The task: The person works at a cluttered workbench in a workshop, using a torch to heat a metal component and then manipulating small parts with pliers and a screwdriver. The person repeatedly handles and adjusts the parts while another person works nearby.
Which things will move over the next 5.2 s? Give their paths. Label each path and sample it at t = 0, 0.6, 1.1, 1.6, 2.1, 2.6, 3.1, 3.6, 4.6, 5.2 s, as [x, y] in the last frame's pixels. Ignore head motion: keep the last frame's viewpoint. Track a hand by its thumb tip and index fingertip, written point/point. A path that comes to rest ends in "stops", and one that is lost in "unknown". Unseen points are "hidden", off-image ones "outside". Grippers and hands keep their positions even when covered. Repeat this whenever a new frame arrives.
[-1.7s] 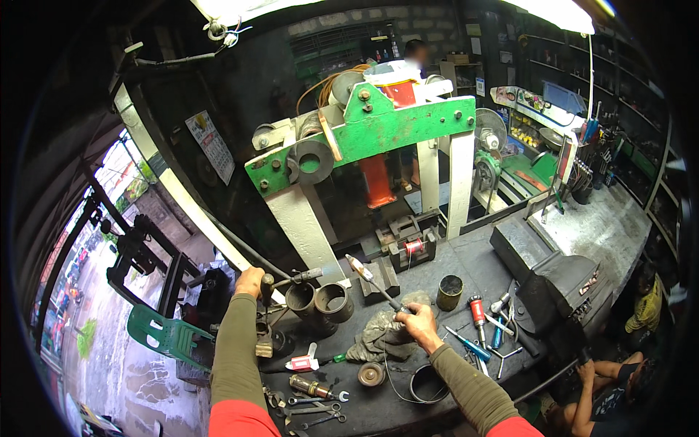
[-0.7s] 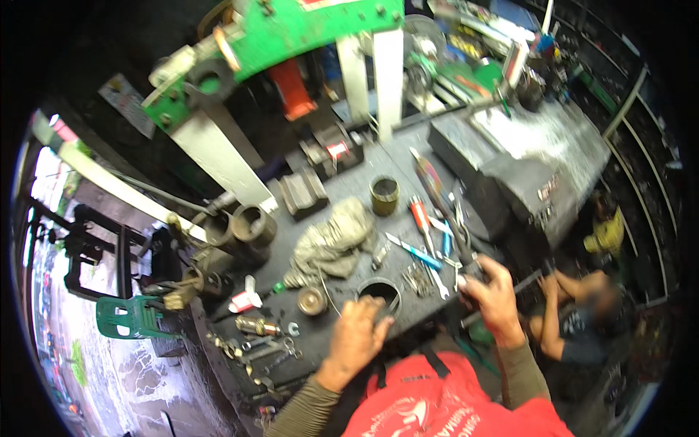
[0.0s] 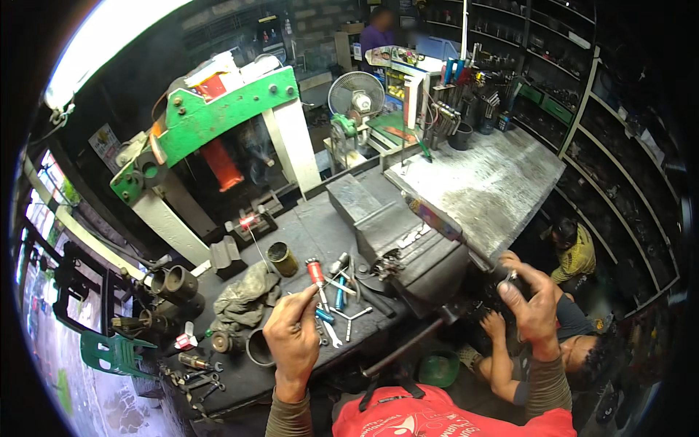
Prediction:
large soldering iron with black handle: [461, 240] [454, 250] [434, 247] [426, 249] [418, 250] [422, 248] [416, 242] [421, 239] [420, 233] [433, 229]
thin solder wire: [324, 280] [378, 278] [385, 278] [389, 277] [393, 274] [393, 285] [370, 288] [364, 286] [372, 290] [365, 287]
left hand: [308, 302]/[307, 291] [367, 290]/[364, 287] [370, 288]/[367, 286] [369, 287]/[366, 284] [373, 281]/[370, 277] [384, 293]/[378, 288] [407, 277]/[388, 270] [405, 260]/[388, 257] [410, 264]/[390, 261] [400, 280]/[386, 277]
right hand: [495, 289]/[500, 270] [525, 262]/[520, 230] [513, 247]/[494, 218] [513, 247]/[483, 213] [499, 244]/[472, 211] [504, 242]/[471, 211] [491, 215]/[460, 194] [488, 205]/[461, 188] [480, 189]/[455, 173] [501, 185]/[476, 171]

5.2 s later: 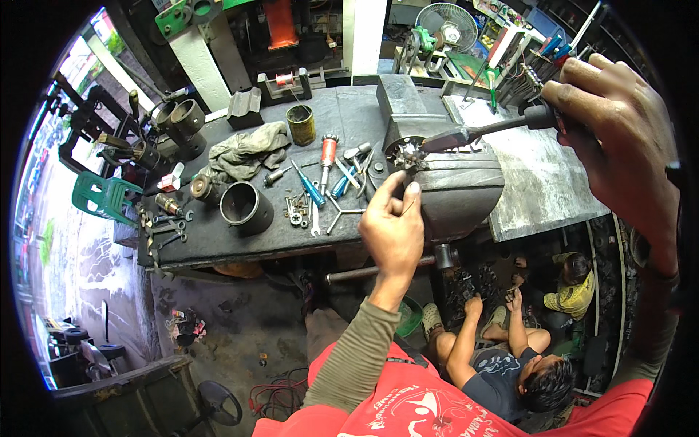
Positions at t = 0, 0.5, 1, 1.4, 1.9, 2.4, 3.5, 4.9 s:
large soldering iron with black handle: [485, 130] [513, 144] [508, 172] [503, 180] [499, 183] [501, 188] [499, 192] [479, 176]
thin solder wire: [371, 185] [353, 181] [363, 161] [359, 165] [356, 170] [365, 175] [363, 175] [329, 189]
left hand: [414, 187]/[400, 177] [400, 179]/[393, 175] [411, 162]/[401, 162] [404, 164]/[399, 167] [390, 180]/[388, 174] [401, 168]/[410, 163] [420, 160]/[405, 152] [366, 204]/[381, 180]
right hand: [580, 128]/[560, 92] [589, 195]/[594, 159] [556, 236]/[567, 215] [546, 242]/[557, 220] [538, 248]/[550, 226] [538, 251]/[550, 229] [532, 253]/[544, 234] [445, 255]/[456, 238]

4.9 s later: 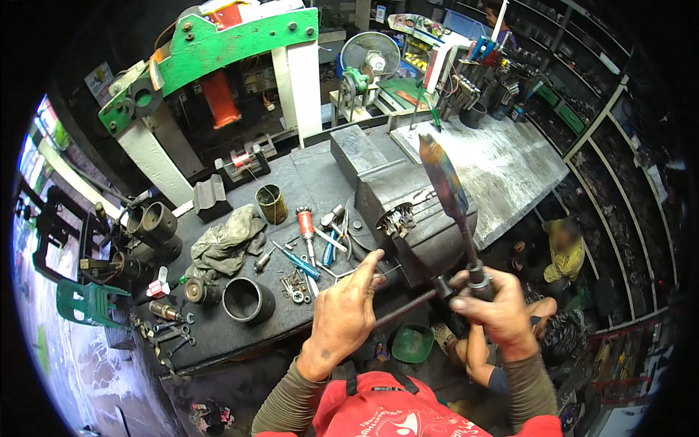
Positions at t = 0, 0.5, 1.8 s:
large soldering iron with black handle: [461, 222] [465, 212] [463, 206]
thin solder wire: [336, 274] [395, 296] [391, 242]
left hand: [373, 277]/[379, 252] [381, 305]/[385, 279] [389, 257]/[387, 259]
right hand: [454, 298]/[456, 279] [411, 290]/[412, 286] [541, 207]/[529, 178]

